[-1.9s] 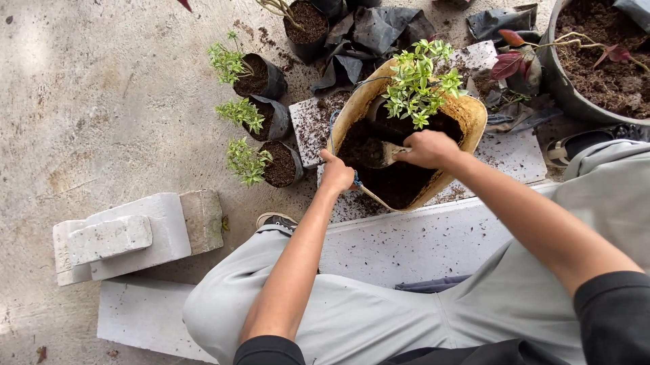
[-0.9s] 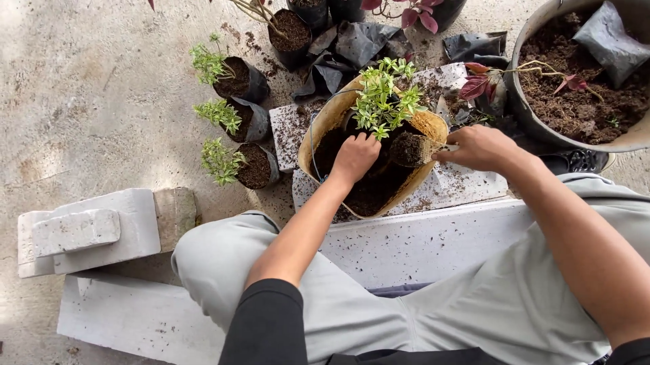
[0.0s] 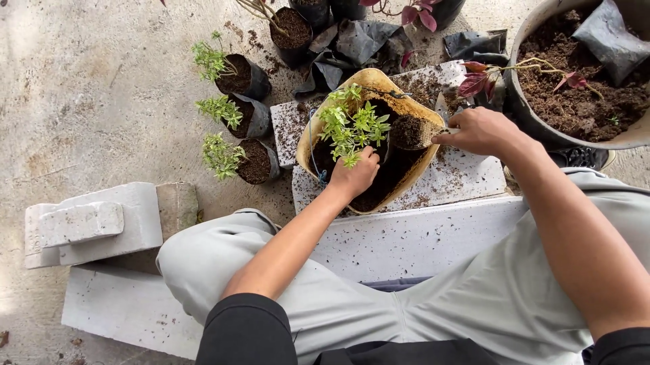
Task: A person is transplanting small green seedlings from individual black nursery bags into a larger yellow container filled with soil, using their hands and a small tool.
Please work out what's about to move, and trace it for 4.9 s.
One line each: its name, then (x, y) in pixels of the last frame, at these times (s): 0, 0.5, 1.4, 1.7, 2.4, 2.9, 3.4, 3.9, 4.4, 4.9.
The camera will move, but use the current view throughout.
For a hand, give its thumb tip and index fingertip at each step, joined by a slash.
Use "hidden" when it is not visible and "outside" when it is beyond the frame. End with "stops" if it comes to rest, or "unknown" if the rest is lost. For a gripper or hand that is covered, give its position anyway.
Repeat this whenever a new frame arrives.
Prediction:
small hand trowel: (422, 133) (420, 128) (392, 121) (406, 110) (401, 155) (393, 155) (394, 161) (390, 157) (383, 160) (374, 166)
green seedling in black nursery bag: (356, 133) (353, 139) (360, 156) (362, 148) (358, 144) (358, 127) (375, 135) (374, 132) stops
left hand: (352, 165)/(355, 152) (335, 121)/(332, 105) (332, 161)/(345, 160) (330, 143)/(349, 139) (338, 190)/(347, 114) (354, 133)/(342, 95) (371, 140)/(361, 107) (370, 145)/(369, 111) (367, 144)/(365, 114) (365, 145)/(364, 116)
right hand: (434, 141)/(453, 136) (432, 137)/(451, 135) (415, 133)/(412, 131) (425, 121)/(426, 123) (413, 164)/(430, 165) (406, 162)/(409, 156) (411, 159)/(417, 168) (407, 154)/(416, 167) (396, 158)/(402, 174) (391, 169)/(397, 180)

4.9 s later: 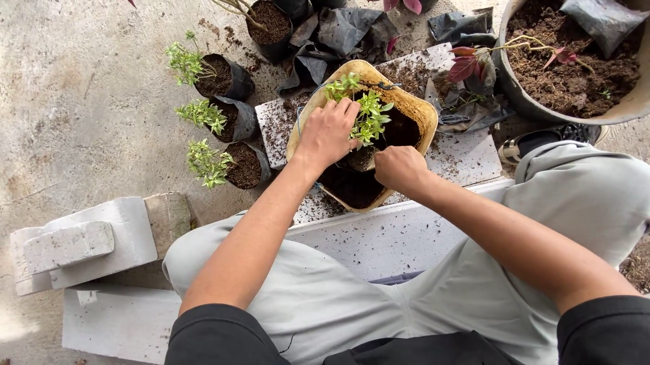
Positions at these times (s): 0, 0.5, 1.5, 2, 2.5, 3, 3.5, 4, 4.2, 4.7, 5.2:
small hand trowel: (368, 160) (361, 158) (383, 148) (385, 128) (386, 126) (389, 157) (365, 159) (377, 173) (360, 170) (353, 154) (348, 142)
green seedling in black nursery bag: (363, 122) (361, 121) (365, 122) (364, 126) (363, 123) (366, 121) (372, 118) (370, 121) (372, 119) (379, 112) (379, 112)
yellow plastic bucket with soil: (363, 135) (363, 135) (363, 135) (363, 135) (363, 135) (363, 135) (363, 135) (363, 135) (363, 135) (380, 126) (384, 127)
left hand: (356, 140)/(353, 109) (358, 138)/(353, 109) (359, 139)/(354, 108) (357, 140)/(351, 111) (356, 138)/(351, 108) (362, 134)/(356, 103) (371, 134)/(366, 107) (362, 140)/(363, 110) (348, 123)/(365, 99) (324, 143)/(294, 123) (322, 153)/(309, 134)
right hand: (385, 162)/(392, 174) (376, 160)/(382, 164) (404, 147)/(411, 158) (403, 127)/(408, 138) (393, 126)/(398, 127) (411, 159)/(419, 168) (382, 172)/(383, 165) (396, 175)/(407, 189) (375, 183)/(382, 176) (349, 156)/(356, 140) (361, 161)/(366, 149)

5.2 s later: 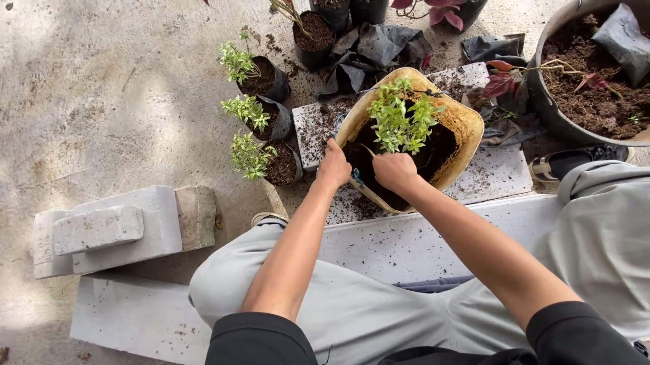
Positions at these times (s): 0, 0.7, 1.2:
small hand trowel: (369, 153) (368, 166) (387, 168)
right hand: (380, 172)/(385, 161) (378, 173)/(382, 168) (403, 172)/(406, 166)

